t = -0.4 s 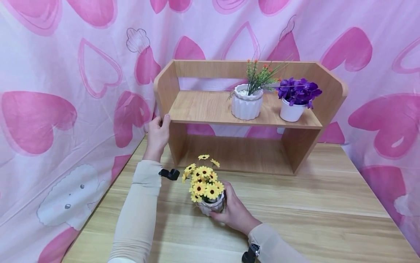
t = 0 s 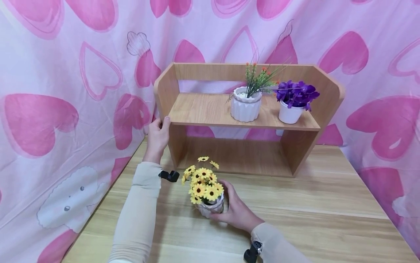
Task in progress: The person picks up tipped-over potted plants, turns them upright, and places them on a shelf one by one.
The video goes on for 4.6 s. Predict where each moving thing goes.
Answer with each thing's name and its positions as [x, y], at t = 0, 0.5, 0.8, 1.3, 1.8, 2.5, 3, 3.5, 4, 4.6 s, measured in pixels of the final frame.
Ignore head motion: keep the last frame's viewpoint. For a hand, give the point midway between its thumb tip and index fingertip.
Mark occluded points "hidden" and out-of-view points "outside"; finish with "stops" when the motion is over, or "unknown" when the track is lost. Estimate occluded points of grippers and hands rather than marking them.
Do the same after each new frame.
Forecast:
yellow flowers in white pot: [208, 197] [208, 197] [208, 198] [208, 197] [212, 191] [214, 168] [212, 144] [210, 118] [206, 105] [205, 99]
right hand: [215, 199] [213, 198] [210, 200] [211, 199] [214, 193] [216, 171] [214, 147] [214, 122] [207, 109] [207, 103]

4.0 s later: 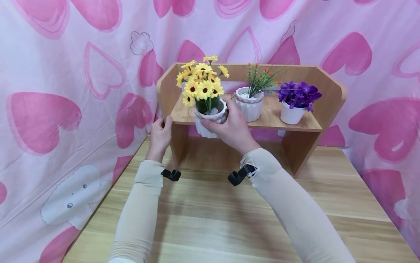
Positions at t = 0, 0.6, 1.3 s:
yellow flowers in white pot: [208, 104] [207, 99] [205, 92]
right hand: [209, 109] [209, 103] [208, 97]

